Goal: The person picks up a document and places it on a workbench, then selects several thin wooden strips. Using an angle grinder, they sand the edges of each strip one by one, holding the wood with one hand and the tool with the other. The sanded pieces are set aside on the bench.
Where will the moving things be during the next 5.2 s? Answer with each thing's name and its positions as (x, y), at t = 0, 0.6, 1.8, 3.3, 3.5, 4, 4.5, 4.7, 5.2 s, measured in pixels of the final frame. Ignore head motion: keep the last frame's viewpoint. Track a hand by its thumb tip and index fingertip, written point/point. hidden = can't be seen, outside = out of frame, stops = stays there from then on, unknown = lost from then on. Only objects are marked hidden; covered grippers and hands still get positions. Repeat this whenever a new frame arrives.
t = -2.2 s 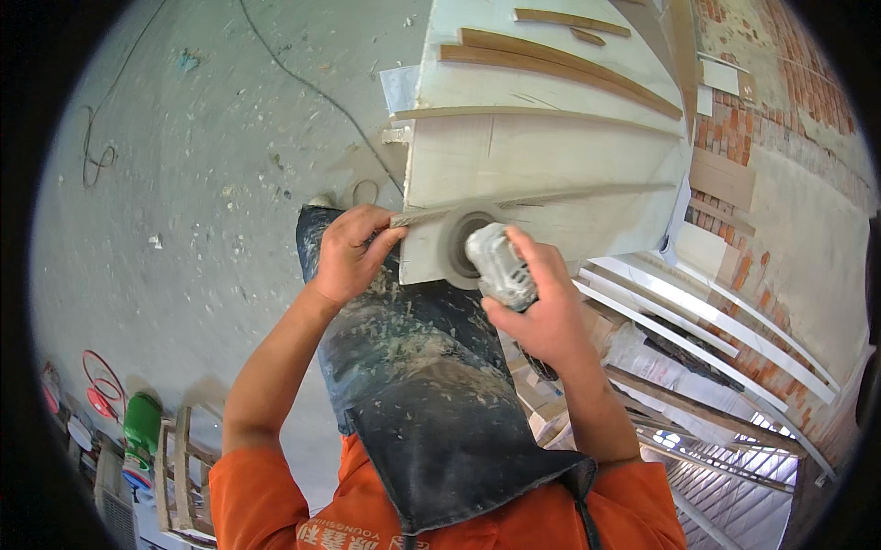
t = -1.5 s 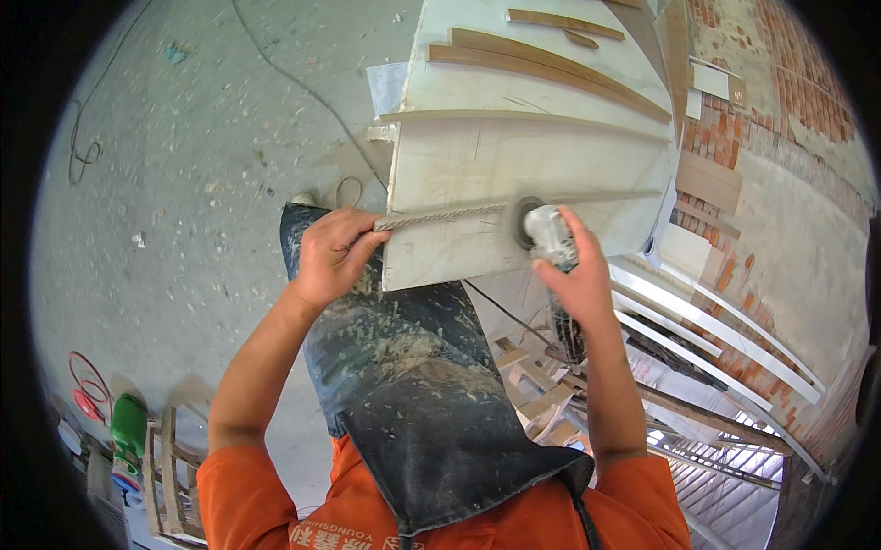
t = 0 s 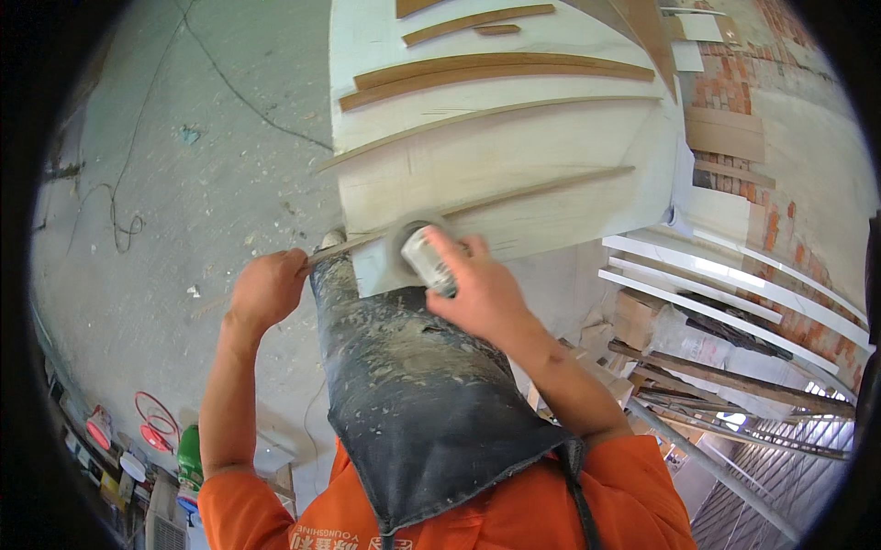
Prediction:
angle grinder: (429, 261) (610, 241) (605, 252) (604, 253) (591, 284) (581, 302) (579, 307) (580, 301) (581, 293)
long thin wooden strip: (461, 208) (462, 207) (444, 209) (457, 211) (461, 210) (520, 133) stops
long thin wooden strip: (496, 71) (496, 71) (496, 71) (496, 71) (496, 71) (496, 71) (515, 62) (523, 64) (547, 73)
left hand: (305, 270)/(296, 270) (292, 269)/(282, 270) (226, 293)/(216, 295) (240, 283)/(231, 282) (270, 273)/(256, 272) (432, 163)/(420, 154) (351, 108)/(337, 88) (354, 107)/(349, 91) (409, 111)/(385, 112)
right hand: (439, 294)/(436, 229) (603, 207)/(628, 187) (605, 220)/(627, 203) (622, 226)/(636, 225) (619, 257)/(628, 256) (622, 286)/(626, 286) (624, 294)/(627, 296) (625, 286)/(629, 287) (620, 278)/(624, 277)

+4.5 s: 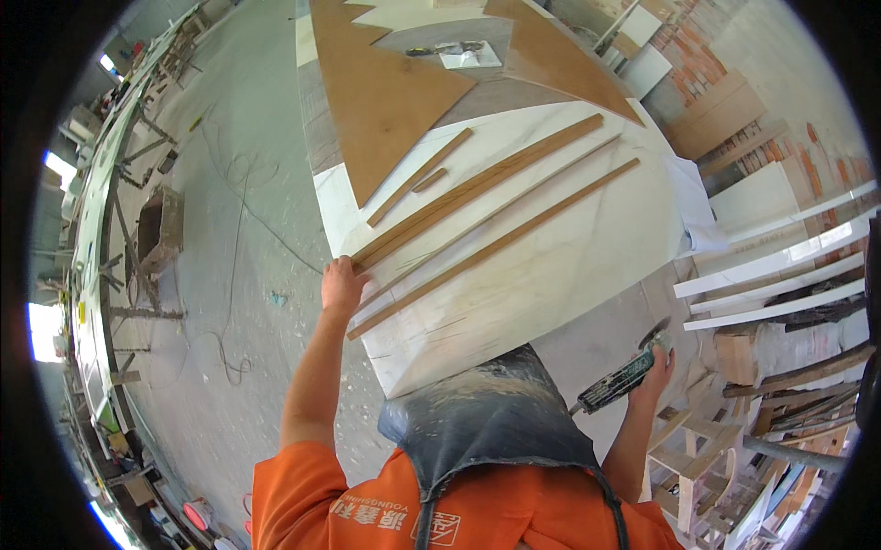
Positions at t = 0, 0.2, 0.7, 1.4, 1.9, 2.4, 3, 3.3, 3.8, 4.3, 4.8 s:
angle grinder: (619, 377) (616, 371) (609, 364) (617, 366) (609, 354) (609, 335) (601, 333) (605, 332) (602, 323) (560, 408) (479, 486)
long thin wooden strip: (482, 223) (482, 223) (482, 223) (482, 223) (482, 223) (482, 223) (482, 223) (482, 223) (482, 223) (479, 246) (471, 242)
long thin wooden strip: (476, 188) (478, 188) (484, 190) (483, 195) (473, 212) stops
long thin wooden strip: (472, 180) (472, 180) (472, 180) (472, 180) (468, 175) (457, 192) stops
left hand: (367, 276)/(353, 265) (365, 277)/(360, 265) (390, 273)/(380, 277) (377, 261)/(370, 253) (359, 258)/(355, 251) (347, 272)/(341, 261) (379, 229)/(376, 216) (338, 267)/(327, 252) (329, 362)/(320, 356) (357, 338)/(356, 325) (360, 323)/(363, 333)
right hand: (657, 347)/(671, 346) (653, 339)/(667, 337) (641, 335)/(655, 330) (647, 339)/(663, 336) (647, 332)/(663, 330) (635, 302)/(652, 297) (625, 300)/(642, 293) (630, 293)/(642, 286) (623, 280)/(619, 274) (594, 372)/(608, 356) (515, 478)/(542, 469)

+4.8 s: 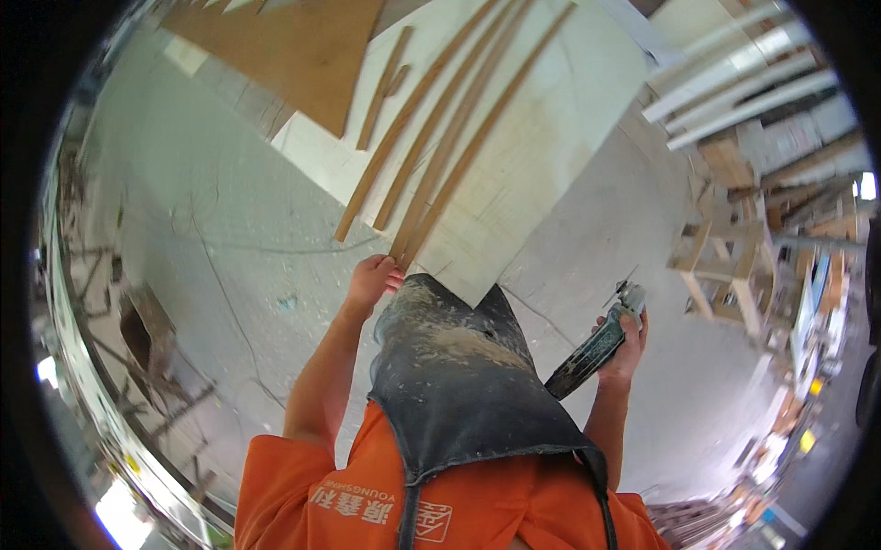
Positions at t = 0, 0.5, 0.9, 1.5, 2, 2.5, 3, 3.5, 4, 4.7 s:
angle grinder: (595, 346) (563, 410) (505, 425) (376, 366) (386, 344) (394, 354) (398, 355) (396, 345) (388, 330) (326, 310)
long thin wooden strip: (480, 135) (479, 146) (495, 166) (501, 193) (493, 220) (486, 232) (483, 234) (485, 233) (487, 232) (495, 235)
long thin wooden strip: (454, 126) (457, 136) (476, 149) (483, 176) (484, 207) (474, 221) (471, 224) (474, 224) (477, 224) (484, 230)
long thin wooden strip: (438, 110) (438, 110) (438, 110) (438, 110) (438, 110) (438, 110) (438, 110) (438, 110) (438, 110) (457, 122)
left hand: (391, 259)/(398, 267) (409, 275)/(413, 277) (400, 262)/(405, 249) (444, 261)/(475, 275) (446, 291)/(477, 300) (440, 298)/(472, 301) (438, 299)/(468, 305) (442, 294)/(472, 302) (446, 292)/(474, 301) (412, 213)/(425, 227)
right hand: (626, 317)/(637, 301) (602, 395)/(612, 381) (545, 426)/(555, 417) (403, 374)/(414, 358) (410, 355)/(426, 335) (410, 365)/(426, 343) (414, 366)/(428, 345) (420, 352)/(432, 339) (412, 336)/(423, 322) (355, 321)/(366, 314)

